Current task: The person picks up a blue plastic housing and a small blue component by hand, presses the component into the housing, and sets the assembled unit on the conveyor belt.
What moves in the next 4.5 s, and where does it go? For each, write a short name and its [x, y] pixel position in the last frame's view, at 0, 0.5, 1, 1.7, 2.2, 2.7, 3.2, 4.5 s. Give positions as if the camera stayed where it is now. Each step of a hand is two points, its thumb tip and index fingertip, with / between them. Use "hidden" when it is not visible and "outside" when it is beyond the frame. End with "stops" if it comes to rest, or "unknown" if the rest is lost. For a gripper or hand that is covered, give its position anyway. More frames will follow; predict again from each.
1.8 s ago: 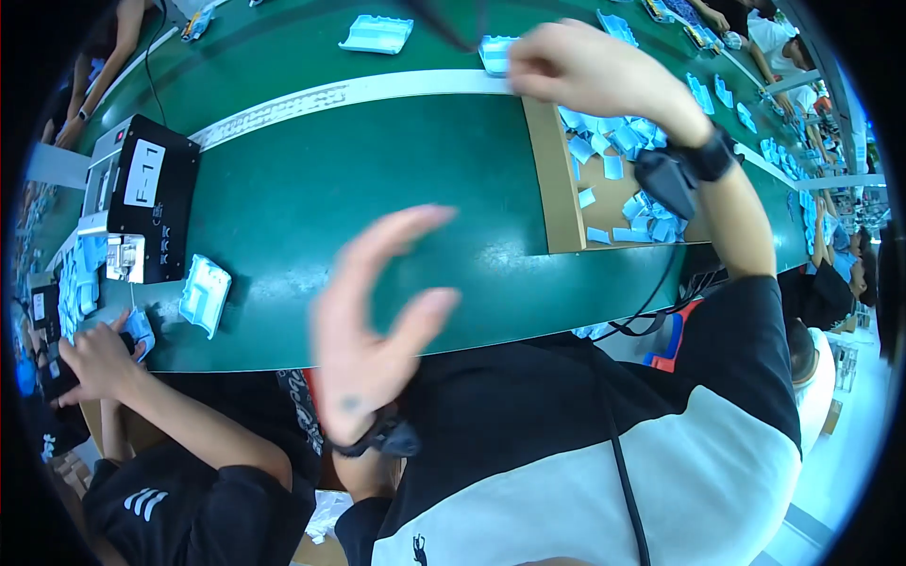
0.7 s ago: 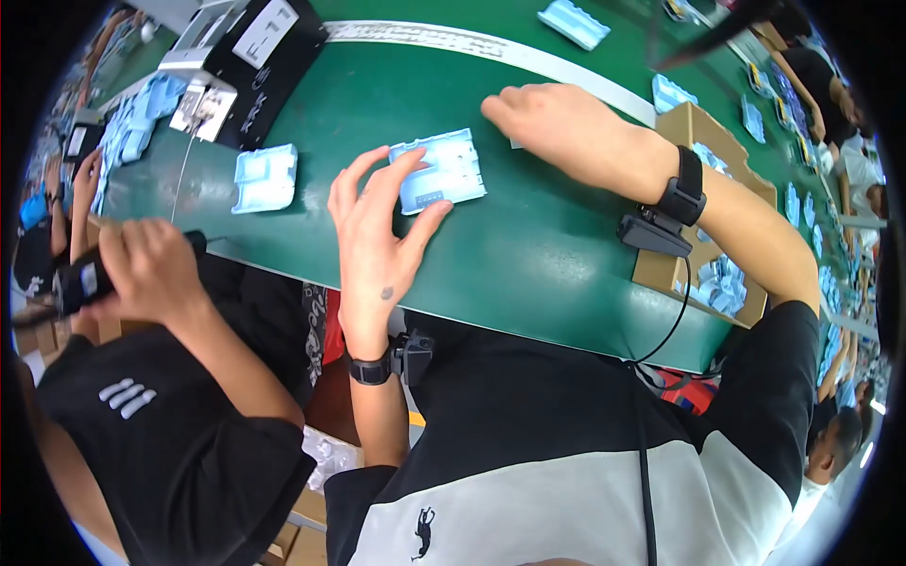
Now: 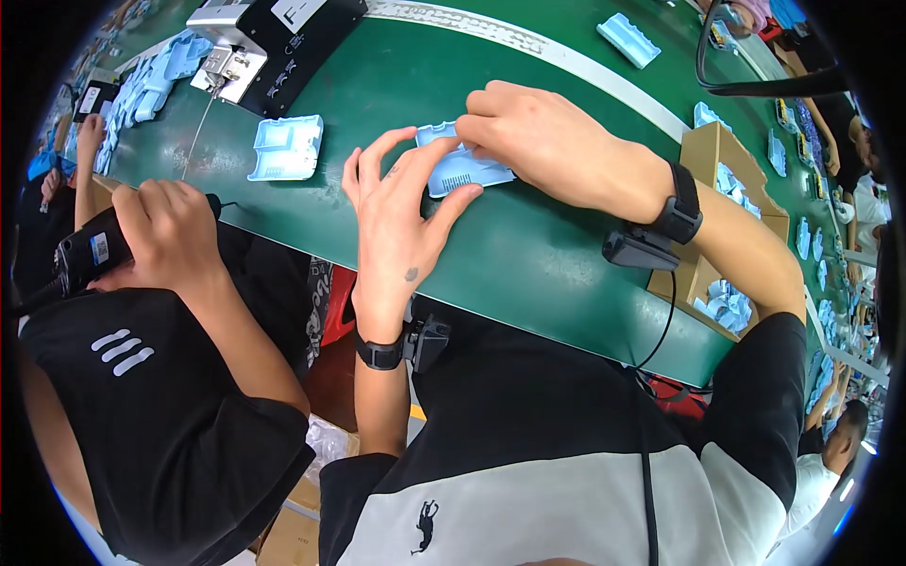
blue plastic housing: [464, 157] [469, 155] [465, 155] [673, 78] stops
blue plastic housing: [286, 149] [286, 149] [286, 149] [315, 151] [447, 121] [478, 160] [481, 165] [509, 48]
small blue component: [466, 146] [484, 151] hidden hidden hidden hidden hidden hidden
small blue component: hidden hidden hidden hidden hidden [575, 140] [496, 156] hidden
left hand: [473, 191]/[455, 146] [478, 191]/[461, 147] [477, 187]/[457, 141] [347, 167]/[289, 143] [448, 187]/[417, 130] [471, 202]/[449, 158] [477, 203]/[457, 159] [438, 172]/[420, 134]
right hand: [477, 152]/[481, 140] [485, 154]/[492, 142] [480, 152]/[479, 138] [699, 143]/[698, 118] [709, 215]/[709, 204] [596, 135]/[594, 126] [500, 147]/[505, 141] [527, 49]/[527, 41]

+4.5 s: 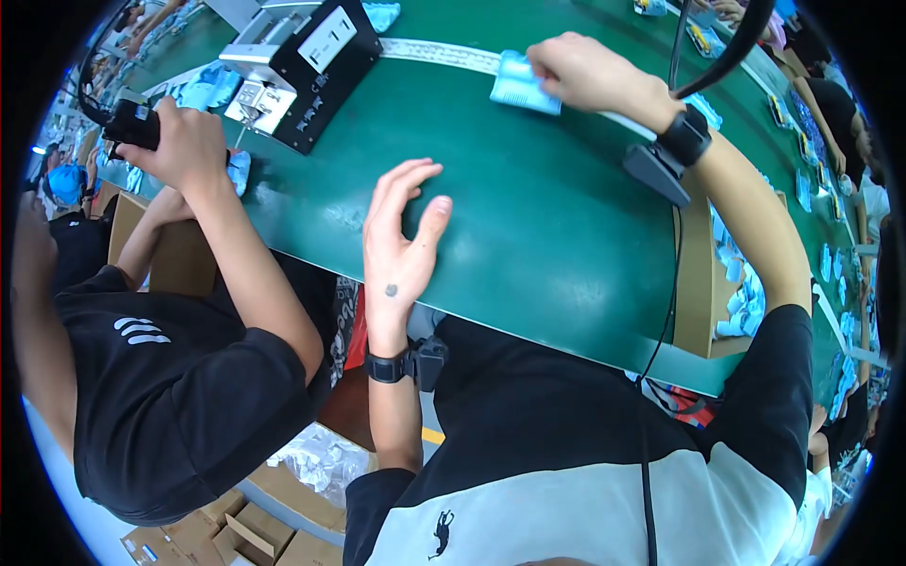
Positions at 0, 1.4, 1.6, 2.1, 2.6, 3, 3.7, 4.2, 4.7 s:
blue plastic housing: [527, 83] [581, 50] stops
blue plastic housing: [379, 17] [504, 95] [530, 147] [539, 170] [518, 168] [467, 159] [472, 166] [461, 167] [449, 167]
small blue component: hidden hidden hidden hidden [592, 145] [553, 162] [513, 161] [505, 172] [487, 171]
left hand: [460, 207]/[443, 169] [471, 212]/[460, 158] [479, 211]/[486, 160] [491, 216]/[494, 198] [480, 213]/[475, 202] [476, 209]/[462, 201] [493, 217]/[480, 204] [488, 214]/[475, 202] [465, 211]/[455, 189]
right hand: [544, 84]/[544, 76] [583, 174]/[545, 127] [710, 214]/[698, 187] [721, 195]/[721, 185] [598, 144]/[584, 137] [556, 159]/[533, 143] [522, 155]/[519, 145] [509, 170]/[506, 158] [491, 168]/[490, 157]

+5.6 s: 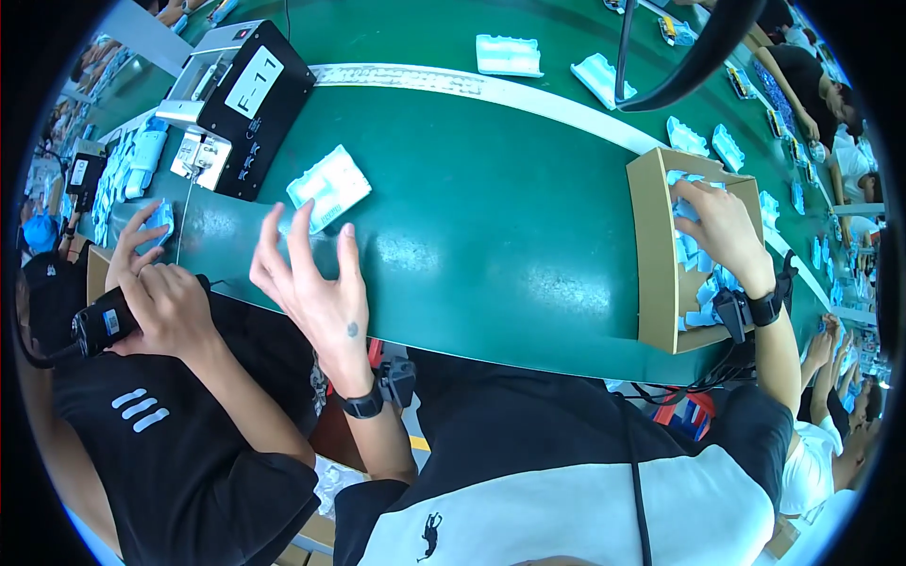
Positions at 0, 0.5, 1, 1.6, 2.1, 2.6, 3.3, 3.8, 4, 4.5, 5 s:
blue plastic housing: [328, 188] [410, 194] [457, 195] [453, 191] [448, 187] [544, 68] stops
blue plastic housing: hidden hidden [185, 230] [185, 230] [185, 230] [185, 230] [185, 230] [305, 222] [351, 198] [408, 199] [403, 197]
small blue component: hidden [696, 180] [506, 196] [478, 189] [475, 182] hidden hidden hidden hidden hidden hidden
small blue component: hidden hidden hidden hidden hidden hidden hidden [584, 137] [551, 157] [556, 160] [555, 186]
small blue component: hidden hidden hidden hidden hidden hidden hidden [581, 159] [532, 217] stops
left hand: [345, 229]/[315, 207] [407, 236]/[399, 222] [450, 237]/[448, 222] [452, 232]/[452, 219] [445, 231]/[446, 211] [383, 228]/[369, 200] [310, 231]/[296, 217] [336, 239]/[297, 217] [380, 240]/[345, 199] [438, 238]/[433, 192] [430, 233]/[429, 187]
right hand: [681, 222]/[681, 197] [701, 186]/[706, 173] [513, 183]/[514, 174] [478, 183]/[477, 170] [477, 181]/[474, 170] [680, 114]/[675, 100] [705, 188]/[701, 172] [571, 145]/[566, 138] [550, 169]/[534, 151] [563, 161]/[543, 145] [563, 170]/[548, 157]

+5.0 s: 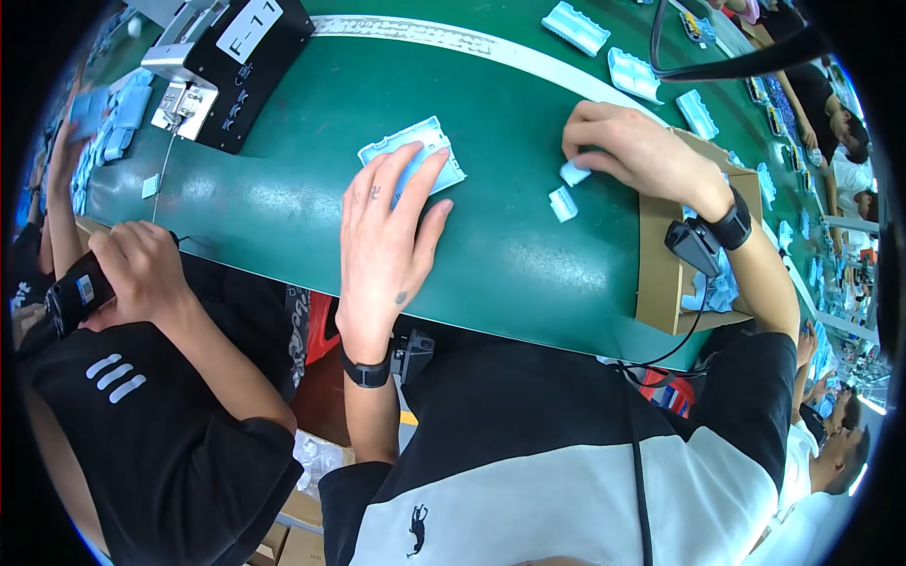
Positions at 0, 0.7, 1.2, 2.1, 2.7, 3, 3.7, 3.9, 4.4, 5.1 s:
blue plastic housing: [412, 160] [442, 173] [446, 176] [409, 165] [404, 166] [397, 163] [397, 162] [397, 161] [408, 165] [405, 135]
small blue component: [575, 171] [548, 142] [468, 165] [448, 157] [432, 158] [427, 155] [418, 150] [425, 149] [440, 160] hidden
left hand: [434, 206]/[440, 155] [433, 214]/[424, 163] [439, 212]/[427, 149] [417, 201]/[412, 140] [400, 202]/[391, 145] [395, 200]/[388, 151] [398, 204]/[390, 155] [399, 202]/[392, 155] [408, 206]/[403, 159] [378, 195]/[356, 145]
right hand: [586, 156]/[572, 140] [552, 135]/[543, 121] [465, 165]/[448, 150] [451, 159]/[448, 144] [427, 157]/[425, 143] [424, 152]/[422, 139] [420, 142]/[421, 131] [423, 145]/[427, 131] [431, 161]/[429, 148] [440, 136]/[432, 122]

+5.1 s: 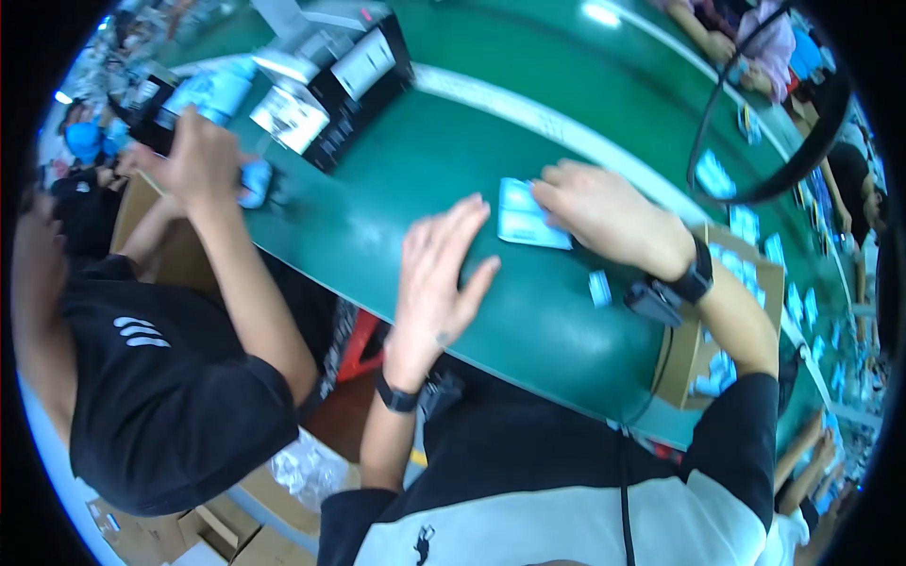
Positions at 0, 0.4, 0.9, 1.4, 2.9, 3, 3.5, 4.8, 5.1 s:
blue plastic housing: [534, 214] [649, 139] stops
blue plastic housing: [255, 183] [255, 183] [255, 183] [339, 212] [505, 220] [505, 223] [493, 213] [640, 123] [640, 123]
small blue component: [599, 289] [599, 289] [599, 289] [581, 283] [522, 220] [521, 224] hidden hidden hidden
left hand: [493, 262]/[487, 211] [481, 251]/[469, 213] [481, 248]/[472, 214] [365, 224]/[337, 202] [493, 249]/[489, 204] [493, 253]/[491, 209] [487, 244]/[480, 198] [488, 245]/[482, 207] [490, 246]/[484, 210]
right hand: [556, 218]/[552, 203] [628, 275]/[635, 247] [580, 302]/[573, 271] [580, 280]/[567, 266] [523, 217]/[519, 206] [522, 219]/[518, 209] [505, 209]/[500, 199] [692, 259]/[697, 255] [702, 239]/[708, 240]

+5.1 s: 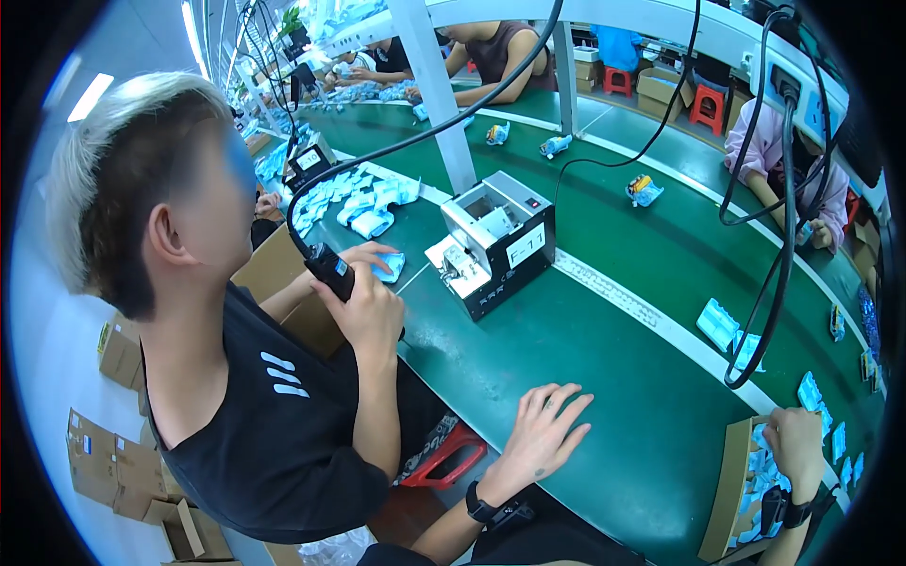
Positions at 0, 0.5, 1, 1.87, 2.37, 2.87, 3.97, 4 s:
small blue component: hidden [665, 387] [623, 368] [612, 370] [605, 371] [602, 372] [613, 373] [613, 373]
left hand: [584, 428]/[588, 397] [581, 423]/[585, 396] [576, 423]/[579, 398] [564, 423]/[575, 394] unknown
right hand: [767, 432]/[772, 432] [666, 381]/[667, 376] [623, 364]/[622, 353] [600, 377]/[599, 364] [606, 370]/[599, 357] [606, 372]/[597, 359] [614, 376]/[607, 356] [614, 377]/[607, 357]

